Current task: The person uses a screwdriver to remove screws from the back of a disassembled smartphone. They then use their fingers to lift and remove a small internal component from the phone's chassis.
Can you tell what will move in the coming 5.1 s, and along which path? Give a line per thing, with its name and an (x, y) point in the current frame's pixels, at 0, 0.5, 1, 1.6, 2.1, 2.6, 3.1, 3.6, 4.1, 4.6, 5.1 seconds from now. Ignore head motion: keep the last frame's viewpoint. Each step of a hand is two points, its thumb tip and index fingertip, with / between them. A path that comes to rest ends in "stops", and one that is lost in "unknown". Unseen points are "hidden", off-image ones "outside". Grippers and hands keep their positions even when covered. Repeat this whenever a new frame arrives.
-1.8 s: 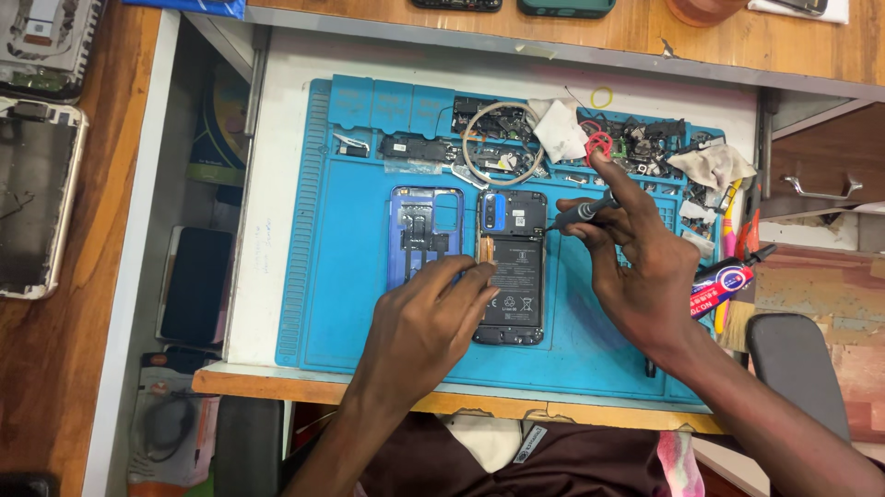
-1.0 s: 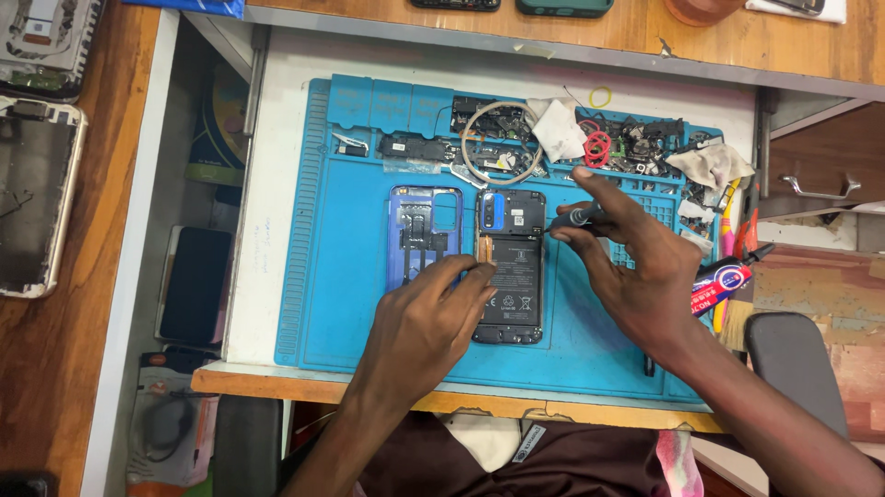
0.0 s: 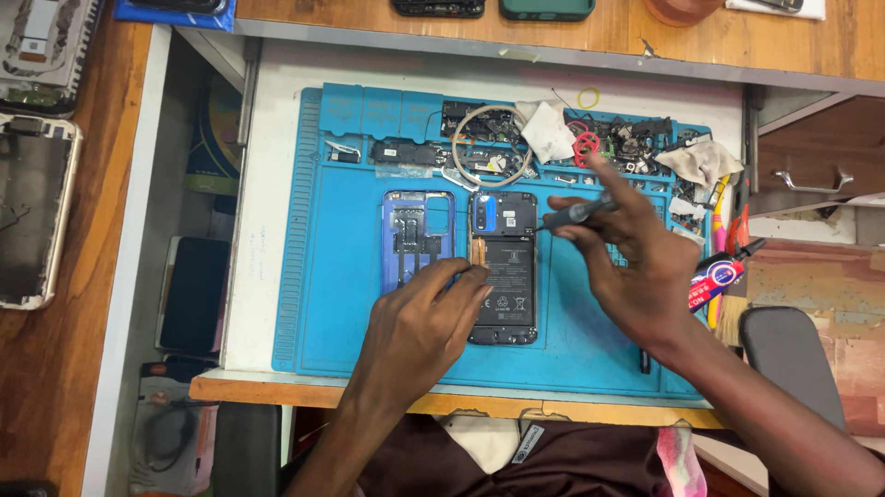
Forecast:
grey precision screwdriver: (575, 213) (646, 181) outside outside outside outside outside outside outside outside outside
left hand: (485, 293)/(481, 273) (533, 317)/(533, 289) (562, 61)/(559, 43) outside outside outside outside outside outside outside outside
right hand: (568, 226)/(597, 149) (630, 207)/(694, 122) outside outside unknown

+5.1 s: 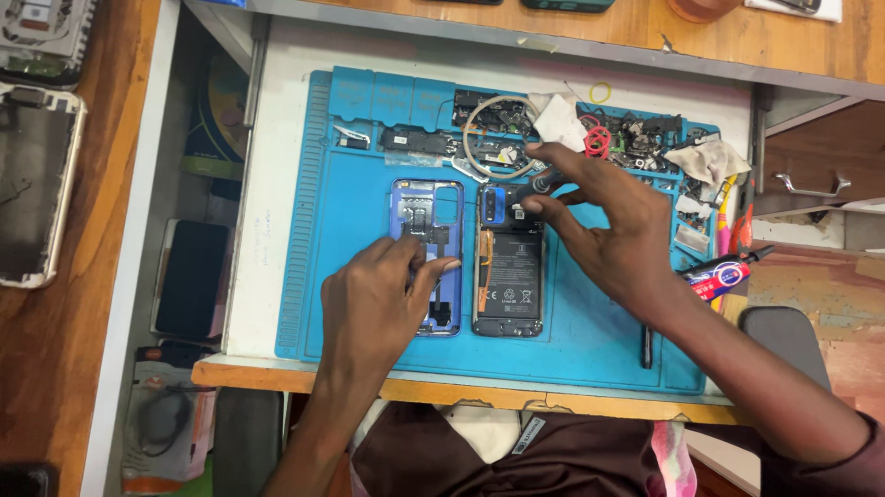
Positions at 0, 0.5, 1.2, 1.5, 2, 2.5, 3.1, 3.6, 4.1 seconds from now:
grey precision screwdriver: (541, 184) (482, 207) (573, 189) (592, 192) (566, 201) (570, 183) (526, 186) (508, 230) (488, 283)
left hand: (451, 264)/(420, 260) (383, 289)/(364, 288) (469, 282)/(455, 272) (506, 293)/(489, 269) (478, 301)/(465, 277) (440, 276)/(427, 273) (416, 271)/(401, 295) (418, 275)/(396, 304) (400, 351)/(384, 353)
right hand: (524, 202)/(531, 146) (494, 222)/(481, 154) (570, 200)/(597, 115) (586, 206)/(615, 127) (562, 217)/(591, 134) (566, 194)/(600, 120) (523, 194)/(530, 137) (523, 230)/(466, 199) (524, 299)/(482, 263)

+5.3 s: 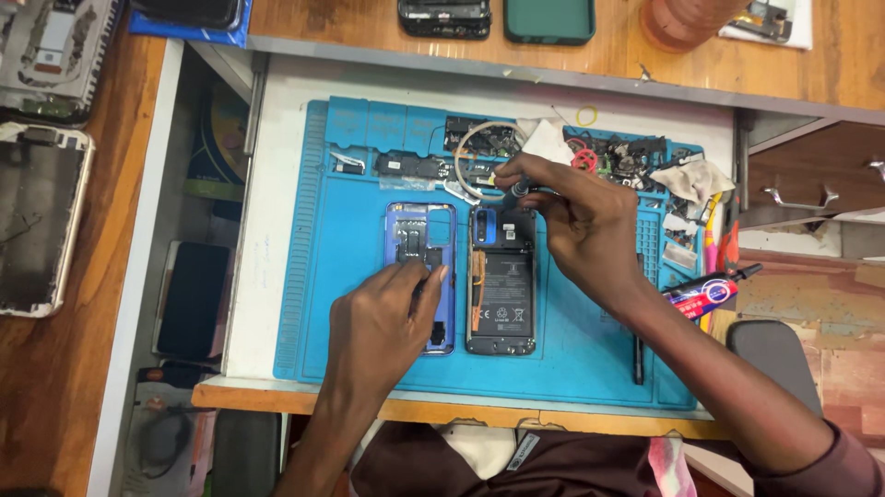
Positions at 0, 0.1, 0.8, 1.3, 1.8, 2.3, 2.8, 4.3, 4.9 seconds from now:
grey precision screwdriver: (519, 189) (521, 186) (512, 196) (523, 189) (521, 195) (520, 196) (521, 192) (539, 200) (536, 197)
left hand: (440, 274)/(422, 281) (442, 277)/(424, 284) (442, 281)/(428, 288) (447, 281)/(430, 283) (446, 281)/(430, 286) (445, 283)/(428, 288) (447, 280)/(431, 285) (518, 197)/(538, 183) (511, 199)/(524, 191)
right hand: (536, 198)/(505, 165) (538, 202)/(505, 165) (512, 214)/(499, 183) (539, 194)/(511, 164) (539, 210)/(506, 172) (545, 207)/(511, 171) (545, 202)/(514, 165) (536, 214)/(520, 154) (521, 212)/(510, 157)

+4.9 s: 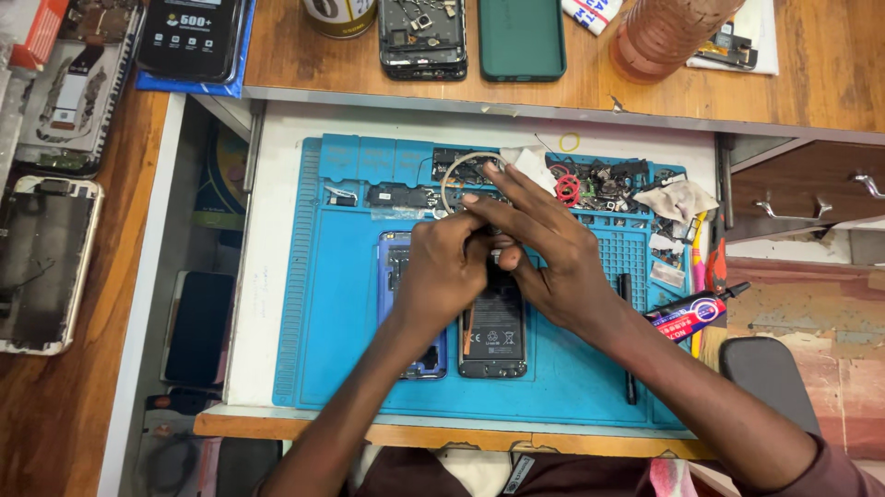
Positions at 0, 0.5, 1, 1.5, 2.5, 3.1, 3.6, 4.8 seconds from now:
right hand: (485, 246)/(474, 199) (496, 237)/(482, 191) (507, 235)/(490, 188) (498, 242)/(486, 190) (507, 237)/(476, 196) (509, 226)/(487, 186) (506, 233)/(480, 192) (503, 256)/(477, 191)

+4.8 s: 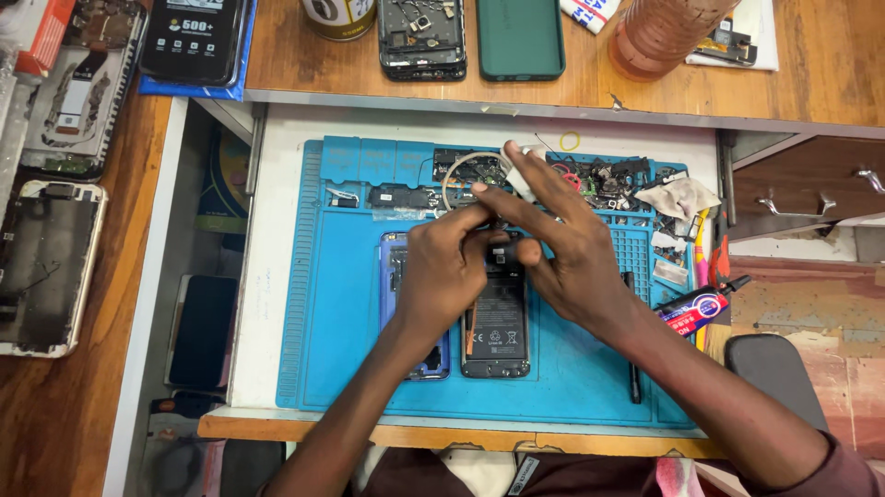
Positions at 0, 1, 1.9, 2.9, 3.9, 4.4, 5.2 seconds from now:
left hand: (484, 228)/(504, 209) (499, 233)/(494, 215) stops

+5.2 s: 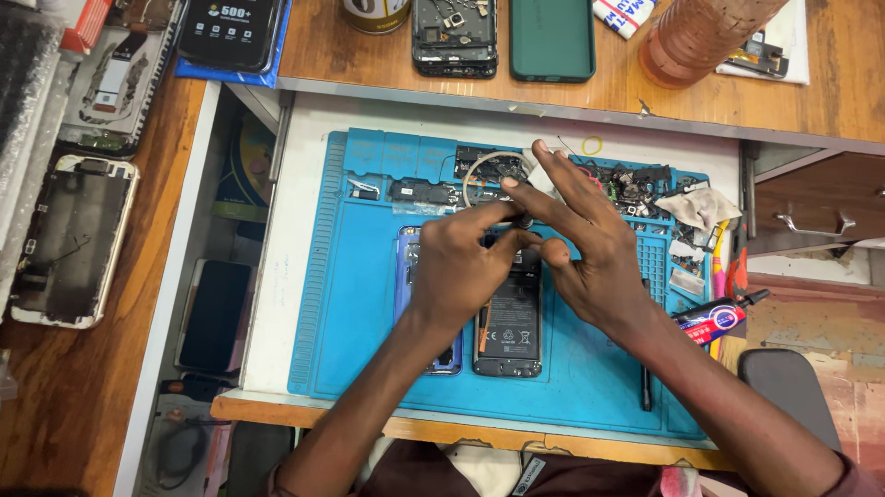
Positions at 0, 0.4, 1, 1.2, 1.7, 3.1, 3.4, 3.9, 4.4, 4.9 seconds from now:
grey precision screwdriver: (523, 221) (521, 221) (521, 221) (523, 223) (532, 215) (519, 220) (526, 219) (556, 258) (585, 273) (593, 336)
opened black smartphone with exposed battery: (507, 304) (507, 304) (507, 304) (507, 304) (507, 304) (507, 304) (507, 304) (511, 322) (518, 335) (527, 335)
left hand: (520, 231)/(520, 212) (522, 226)/(519, 209) (512, 228)/(534, 213) (528, 236)/(516, 211) (488, 218)/(509, 189) (483, 209)/(492, 196) (503, 261)/(493, 218) (543, 303)/(527, 242) (536, 323)/(507, 256) (521, 275)/(558, 259)
right hand: (538, 247)/(511, 182) (532, 241)/(510, 183) (532, 242)/(509, 185) (528, 237)/(507, 185) (529, 231)/(533, 168) (532, 229)/(506, 203) (529, 234)/(512, 190) (525, 273)/(531, 247) (564, 284)/(571, 261) (592, 337)/(572, 320)

